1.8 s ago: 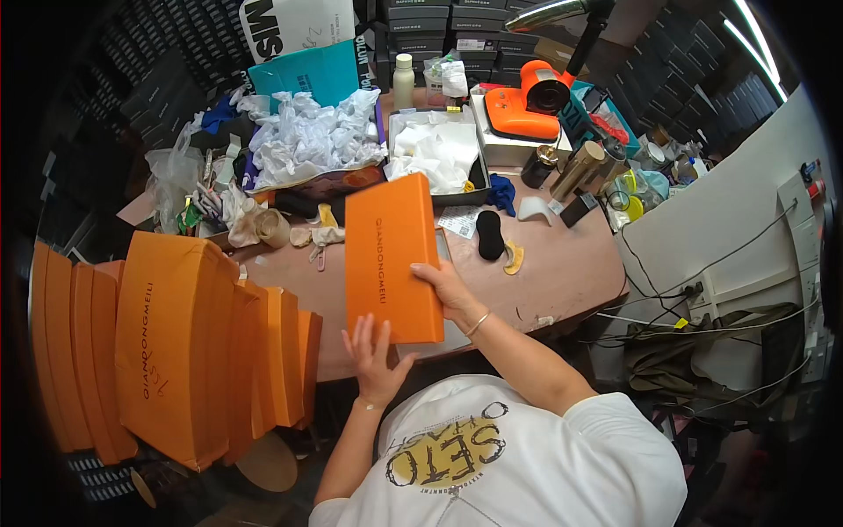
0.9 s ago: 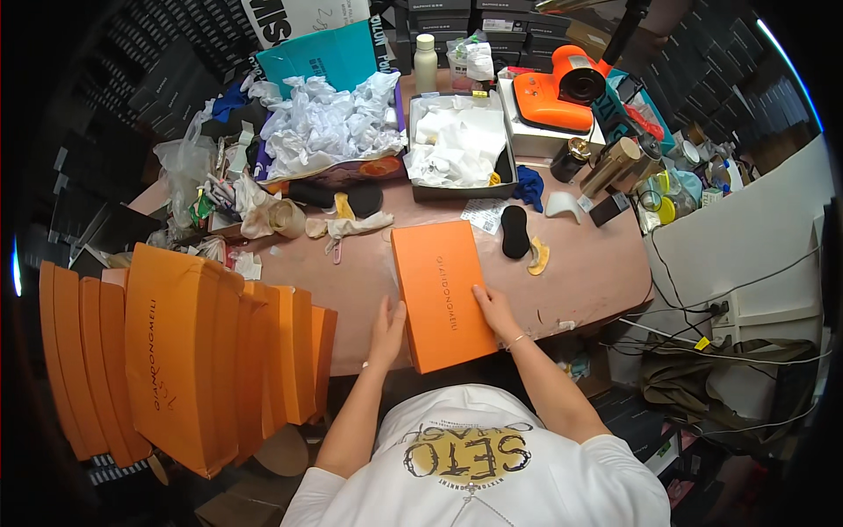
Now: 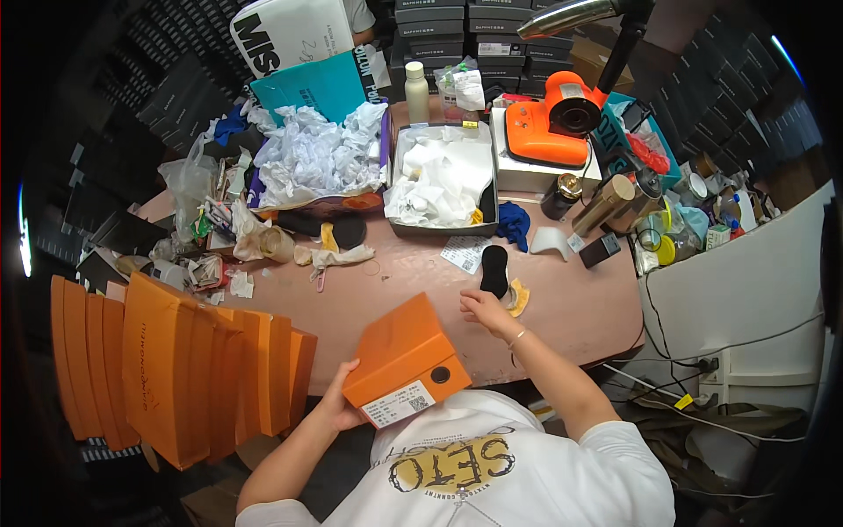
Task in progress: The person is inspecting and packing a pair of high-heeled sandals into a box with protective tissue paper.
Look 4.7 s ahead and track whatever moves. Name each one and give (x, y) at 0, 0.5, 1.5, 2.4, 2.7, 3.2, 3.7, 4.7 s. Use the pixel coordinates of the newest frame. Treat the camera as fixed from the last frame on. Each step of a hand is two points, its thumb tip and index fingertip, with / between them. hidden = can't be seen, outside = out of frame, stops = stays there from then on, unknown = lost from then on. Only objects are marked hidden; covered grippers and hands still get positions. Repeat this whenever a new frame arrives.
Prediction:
orange shoebox lid: (398, 343) (408, 336) (417, 336) stops
orange shoebox base: (415, 389) (419, 357) (425, 374) stops
stack of labels on blue backing: (464, 253) (464, 253) (460, 258) (431, 299) (434, 296) (387, 251) (380, 257) (380, 257)
white printed sticker label: hidden hidden hidden hidden hidden (498, 224) (438, 251) (445, 295)
left hand: (354, 357)/(388, 366) (386, 339)/(388, 312) (431, 301)/(421, 281) (422, 297)/(430, 289) (426, 290)/(433, 282) (394, 252)/(383, 242) (404, 254)/(417, 247) (377, 323)/(367, 272)
right hand: (459, 300)/(458, 294) (477, 255)/(493, 243) (473, 264)/(479, 260) (426, 276)/(424, 279) (427, 273)/(426, 274) (503, 224)/(503, 223) (444, 284)/(448, 238) (477, 299)/(477, 291)

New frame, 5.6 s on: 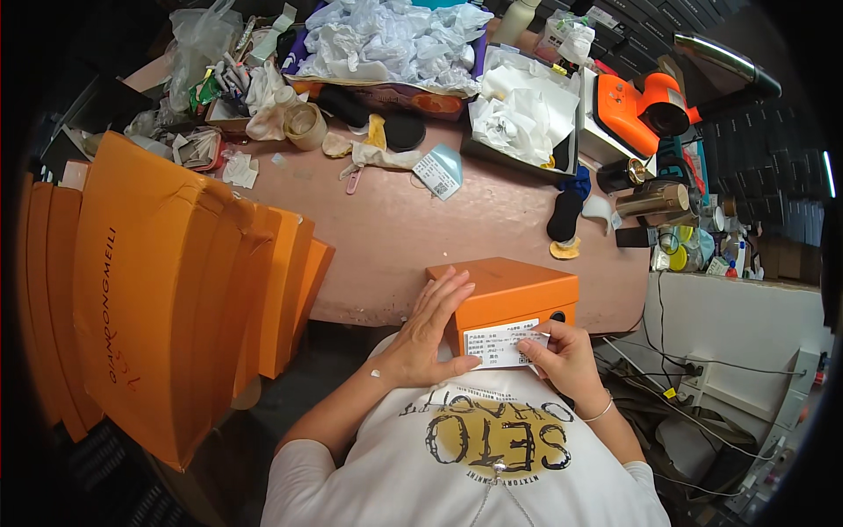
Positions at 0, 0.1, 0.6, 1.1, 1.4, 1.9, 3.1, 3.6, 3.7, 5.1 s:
orange shoebox lid: (503, 279) (503, 280) (504, 279) (504, 278) (508, 280) (514, 275) (635, 304) (628, 303) stops
orange shoebox base: (519, 320) (519, 320) (519, 320) (519, 320) (521, 326) (522, 313) (646, 363) (603, 306) stops
white printed sticker label: (503, 348) (503, 348) (501, 348) (500, 348) (496, 346) (494, 325) (621, 356) hidden hidden hidden
orange shoebox lid with red scribble: (129, 292) (129, 292) (129, 292) (129, 292) (129, 292) (129, 292) (129, 292) (129, 292) (129, 292) (218, 256)
right hand: (521, 347)/(522, 342) (521, 347)/(522, 341) (519, 347)/(521, 342) (517, 348)/(521, 342) (514, 344)/(525, 337) (526, 361)/(544, 333) (661, 374)/(645, 356) (639, 346)/(635, 348) (646, 343)/(648, 350) (317, 310)/(316, 209)

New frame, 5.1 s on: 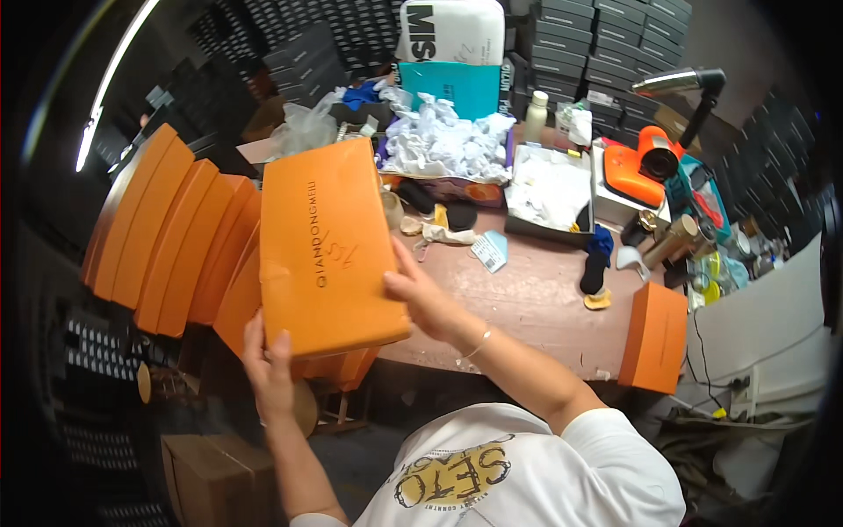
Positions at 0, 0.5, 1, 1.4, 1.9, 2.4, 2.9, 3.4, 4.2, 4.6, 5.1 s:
orange shoebox lid with red scribble: (327, 248) (520, 293) (433, 305) (435, 309) (435, 308) (435, 308) (442, 313) (474, 286) (461, 313) (438, 204) (312, 5)
worn orange shoebox base: (295, 291) (295, 291) (295, 291) (295, 291) (295, 291) (514, 306) (370, 249) (393, 285) hidden hidden (326, 31)
white foam-wrapped bundle: hidden hidden (515, 308) (510, 314) (604, 305) (610, 317) (610, 324) stops
left hand: (286, 335)/(270, 305) (485, 313)/(487, 309) (400, 341)/(408, 336) (416, 343)/(410, 324) (463, 332)/(460, 320) (474, 340)/(471, 327) (365, 307)/(377, 292) (388, 332)/(399, 317) (442, 339)/(434, 331) (398, 312)/(405, 282) (380, 358)/(386, 346)
right hand: (384, 275)/(388, 238) (563, 307)/(550, 304) (493, 353)/(518, 317) (505, 332)/(531, 307) (595, 323)/(605, 307) (612, 320)/(638, 301) (463, 329)/(471, 328) (490, 303)/(495, 293) (490, 335)/(490, 330) (497, 279)/(513, 217) outside

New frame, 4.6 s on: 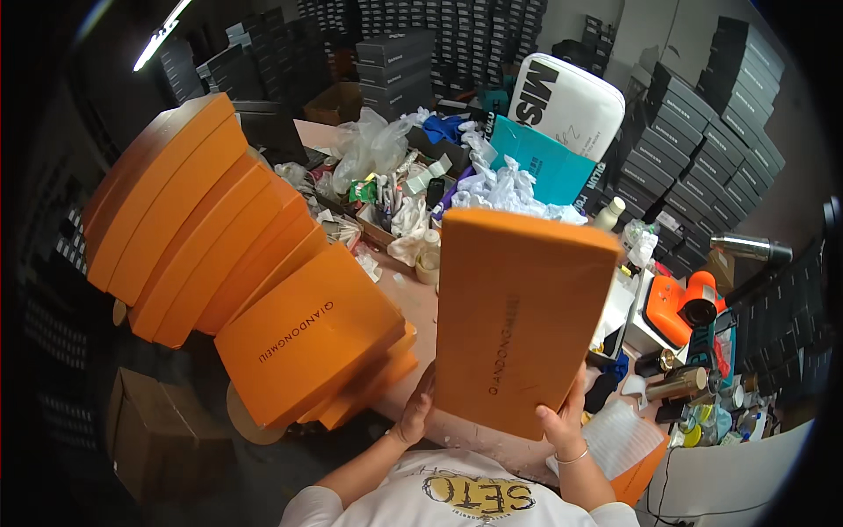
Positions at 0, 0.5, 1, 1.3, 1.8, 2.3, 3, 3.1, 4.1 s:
orange shoebox lid with red scribble: (518, 323) (453, 18) hidden hidden hidden hidden hidden hidden hidden
orange shoebox lid with white lining: hidden hidden hidden hidden outside outside hidden hidden (513, 410)
left hand: (427, 396)/(439, 360) (383, 416)/(390, 401) (431, 414)/(434, 396) (485, 382)/(486, 375) (513, 456)/(522, 442) outside outside outside (479, 397)/(483, 399)
right hand: (537, 409)/(572, 349) outside (522, 373)/(518, 353) (449, 477)/(456, 464) outside outside unknown

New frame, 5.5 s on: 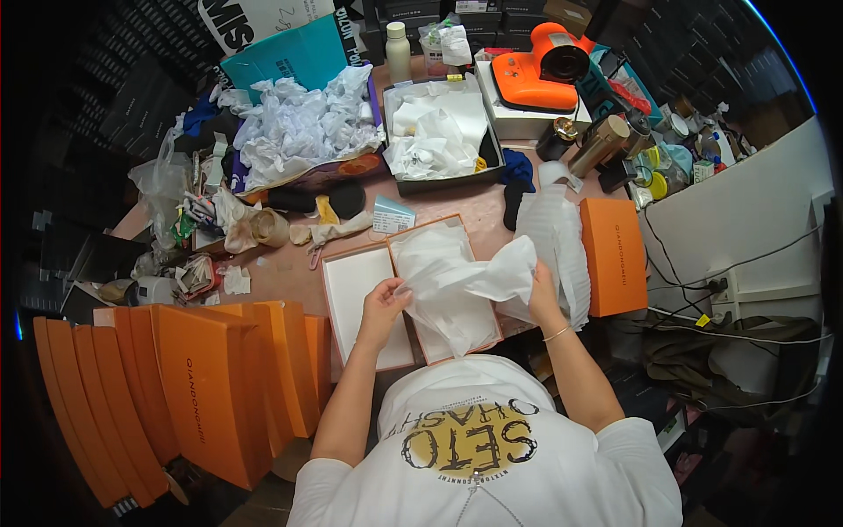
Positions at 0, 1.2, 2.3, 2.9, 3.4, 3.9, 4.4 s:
white tissue wrapping: (468, 274) (532, 248) (519, 104) (448, 120) (453, 88) stops
white ribbed foam sheet: (441, 316) (428, 275) (470, 244) (470, 244) (502, 252) (509, 239) (511, 234)
left hand: (404, 293)/(403, 282) (374, 282)/(355, 264) (393, 294)/(388, 279) (446, 326)/(431, 313) (446, 309)/(449, 286) (437, 305)/(444, 284) (456, 320)/(454, 291)
right hand: (519, 270)/(516, 256) (573, 256)/(554, 237) (512, 127)/(520, 93) (460, 140)/(453, 127) (464, 278)/(450, 256) (513, 289)/(514, 289) (501, 274)/(501, 257)

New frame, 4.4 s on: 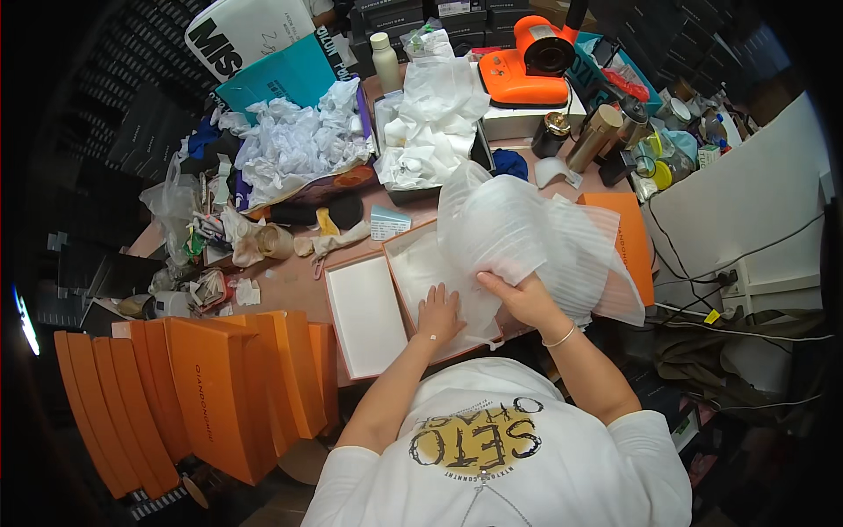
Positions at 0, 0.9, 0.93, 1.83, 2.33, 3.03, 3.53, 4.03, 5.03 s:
white foam-wrapped bundle: (589, 261) (589, 261) (589, 261) (589, 261) (589, 261) (589, 261) (589, 261) (589, 261) (573, 255)
white ribbed foam sheet: (494, 237) (578, 369) (582, 373) (524, 380) (503, 353) (541, 396) (558, 330) hidden hidden
small white card: hidden (410, 259) (410, 259) (328, 238) hidden hidden hidden hidden hidden
left hand: (456, 324)/(452, 295) (435, 287)/(435, 282) (435, 290)/(436, 285) (319, 254)/(320, 248) (316, 271)/(326, 260) (485, 407)/(493, 400) (499, 352)/(512, 317) (514, 362)/(512, 330) (537, 310)/(550, 271)
right hand: (486, 278)/(487, 260) (575, 422)/(579, 395) (575, 421)/(579, 395) (487, 404)/(483, 398) (499, 381)/(495, 365) (500, 415)/(513, 402) (542, 335)/(546, 331) (605, 307)/(608, 304) (574, 304)/(582, 288)

